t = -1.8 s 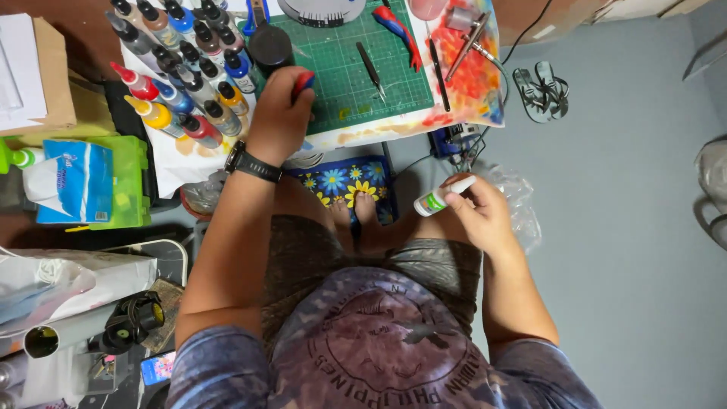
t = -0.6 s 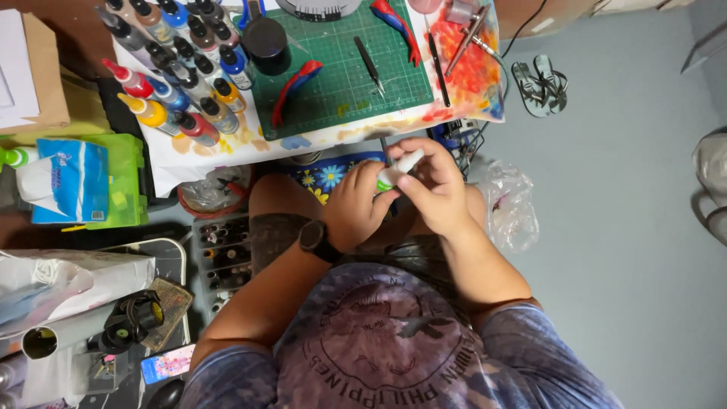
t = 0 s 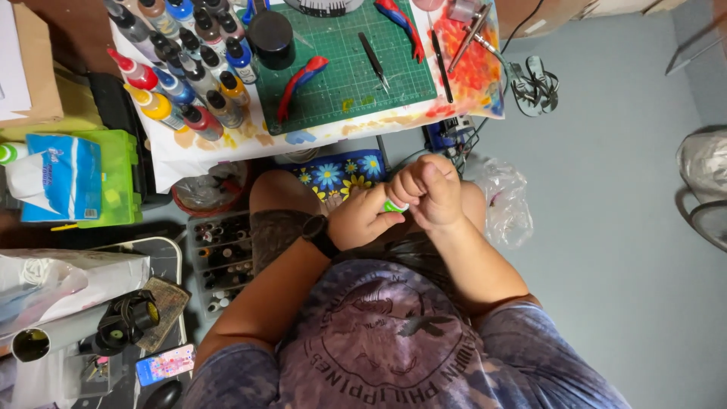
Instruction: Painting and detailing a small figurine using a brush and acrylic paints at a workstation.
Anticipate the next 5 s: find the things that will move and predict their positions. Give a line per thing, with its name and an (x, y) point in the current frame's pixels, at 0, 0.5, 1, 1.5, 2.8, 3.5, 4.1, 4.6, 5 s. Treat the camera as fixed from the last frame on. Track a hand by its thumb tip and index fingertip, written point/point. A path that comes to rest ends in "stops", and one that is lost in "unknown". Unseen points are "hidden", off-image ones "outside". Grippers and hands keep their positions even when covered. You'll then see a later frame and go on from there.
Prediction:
white glue bottle with green label: (394, 204) (388, 182) (382, 171) (382, 169) (359, 85) (365, 73) (349, 46) stops
white pointed glue cap: (415, 156) (416, 155) (406, 155) (404, 157) (422, 74) (415, 64) stops
left hand: (407, 223)/(391, 207) (400, 195)/(393, 182) (393, 186)/(388, 166) (394, 182)/(387, 160) (369, 98)/(363, 74) (371, 91)/(361, 56) (328, 201)/(318, 203) (129, 300)/(126, 291) (22, 367)/(17, 364)
right hand: (434, 165)/(431, 191) (423, 157)/(409, 147) (415, 146)/(411, 139) (421, 147)/(418, 141) (428, 97)/(437, 82) (408, 187)/(409, 178) (395, 182)/(389, 181) (360, 160)/(368, 165) (384, 167)/(391, 166)

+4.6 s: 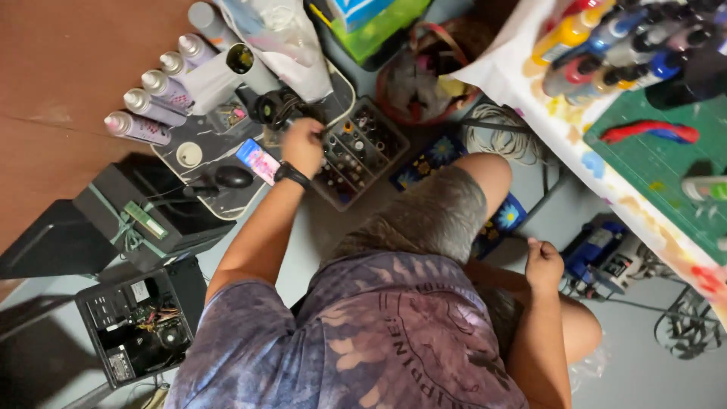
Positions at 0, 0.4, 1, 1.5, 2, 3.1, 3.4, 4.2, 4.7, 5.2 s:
left hand: (312, 135)/(319, 130) (220, 95)/(220, 90) (239, 107)/(239, 106) (155, 84)/(154, 85) (117, 83)/(116, 80) (229, 103)/(223, 99) (240, 103)/(234, 100) (233, 94)/(221, 93) (195, 93)/(192, 92) (161, 76)/(160, 78)
right hand: (532, 238)/(531, 248) (537, 261)/(540, 266) (530, 266)/(536, 270) (530, 265)/(535, 266) (533, 262)/(538, 264) (527, 264)/(532, 264) (524, 268)/(531, 269) (519, 270)/(524, 273) (528, 265)/(532, 266) (526, 263)/(530, 265)

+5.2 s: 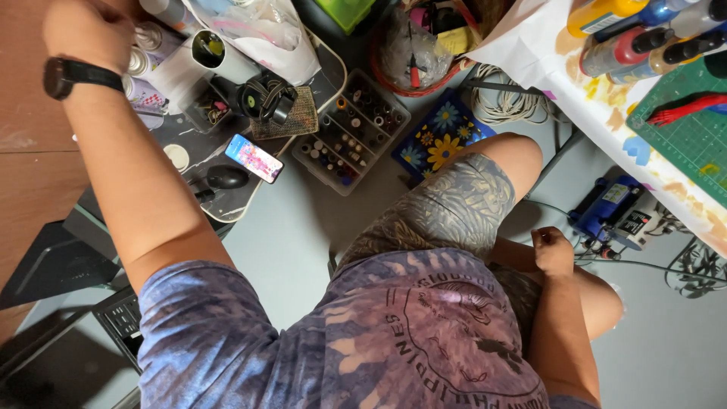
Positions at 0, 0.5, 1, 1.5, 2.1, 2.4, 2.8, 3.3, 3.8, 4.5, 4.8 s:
white cylindrical brush holder: (223, 57) (223, 57) (223, 57) (207, 44) (195, 58) (347, 124) (554, 221) (609, 276) (590, 270) (610, 266) (602, 260)
left hand: (113, 22)/(112, 24) (106, 21)/(111, 12) (179, 51)/(172, 23) (224, 55)/(180, 30) (239, 67)/(166, 30) (380, 160)/(335, 106) (565, 252)/(559, 201) (625, 318)/(638, 283) (606, 305)/(617, 274) (626, 292)/(636, 300) (612, 285)/(637, 299)
right hand: (536, 233)/(539, 234) (536, 232)/(540, 234) (532, 230)/(536, 230) (529, 230)/(532, 230) (547, 227)/(549, 228) (549, 213)/(552, 209) (610, 300)/(619, 292) (626, 354)/(632, 344) (636, 355)/(636, 343) (603, 334)/(614, 318) (603, 324)/(609, 312)

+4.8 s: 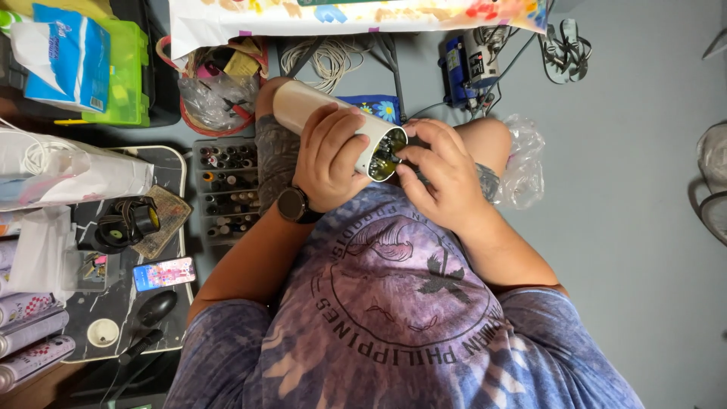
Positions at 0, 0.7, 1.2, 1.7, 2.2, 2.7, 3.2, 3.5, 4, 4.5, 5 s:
white cylindrical brush holder: (338, 130) (335, 127) (336, 130) (337, 129) (339, 131) (359, 125) (350, 127) (241, 151) outside outside (30, 248)
long thin paintbrush: (396, 160) (416, 146) (443, 128) (462, 119) (458, 117) (450, 116) (438, 128) (454, 124) (391, 121) (386, 124) (402, 137)
left hand: (361, 138)/(372, 132) (362, 134)/(377, 124) (354, 131)/(367, 120) (357, 128)/(360, 118) (359, 125)/(362, 118) (388, 118)/(366, 115) (384, 130)/(366, 113) (285, 154)/(221, 129) outside outside (51, 232)/outside
right hand: (396, 164)/(396, 152) (427, 148)/(425, 144) (506, 124)/(504, 114) (530, 110)/(540, 99) (528, 103)/(530, 93) (492, 118)/(530, 92) (521, 113)/(524, 108) (515, 112)/(518, 110) (429, 102)/(426, 100) (425, 108)/(422, 102) (449, 113)/(451, 107)

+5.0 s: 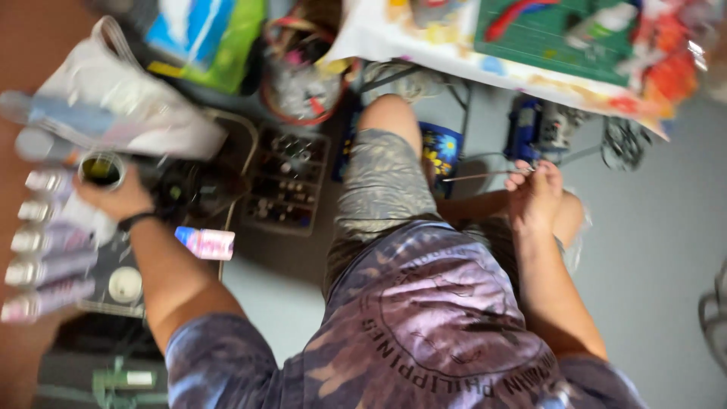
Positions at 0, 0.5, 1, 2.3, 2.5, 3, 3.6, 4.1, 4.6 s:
red and blue figurine limb: (513, 14) (513, 14) (513, 14) outside outside outside outside outside outside
white cylindrical brush holder: (114, 173) (128, 161) stops
long thin paintbrush: (486, 175) (515, 184) (523, 179) (693, 133) (696, 131) (706, 125) outside outside outside
left hand: (127, 160)/(72, 169) (120, 168)/(62, 183) (398, 150)/(382, 162) (574, 9)/outside (580, 10)/outside (590, 4)/outside (565, 15)/outside stops
right hand: (543, 168)/(544, 163) (563, 184)/(558, 182) (565, 179)/(559, 178) (718, 156)/(719, 147) (723, 153)/(726, 143) outside outside outside outside

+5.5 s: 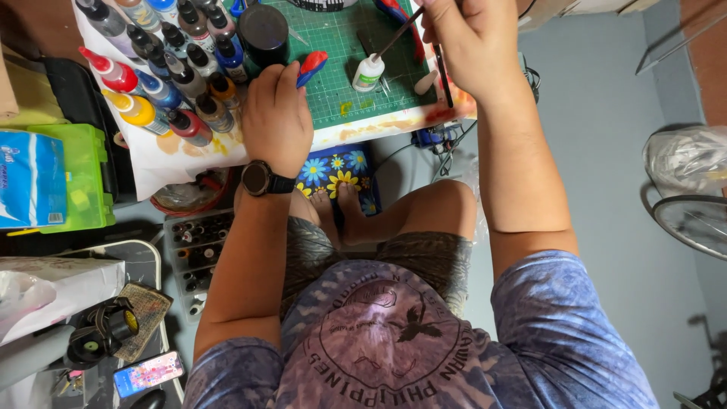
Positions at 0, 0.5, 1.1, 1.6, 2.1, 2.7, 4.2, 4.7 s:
red and blue figurine limb: (309, 68) (306, 67) (317, 72) (325, 77) (329, 81) (330, 84) (334, 115) (334, 121)
long thin paintbrush: (406, 27) (415, 24) (418, 27) (418, 30) (407, 43) (401, 46) (406, 102) (412, 102)
left hand: (300, 91)/(295, 67) (298, 89)/(291, 64) (309, 93)/(303, 67) (315, 95)/(314, 76) (317, 100)/(317, 78) (318, 104)/(317, 87) (332, 122)/(335, 101) (330, 129)/(335, 111)
right hand: outside outside outside/(453, 5) outside/(460, 16) (467, 9)/(449, 20) (459, 16)/(445, 19) (397, 104)/(401, 99) (406, 106)/(410, 101)

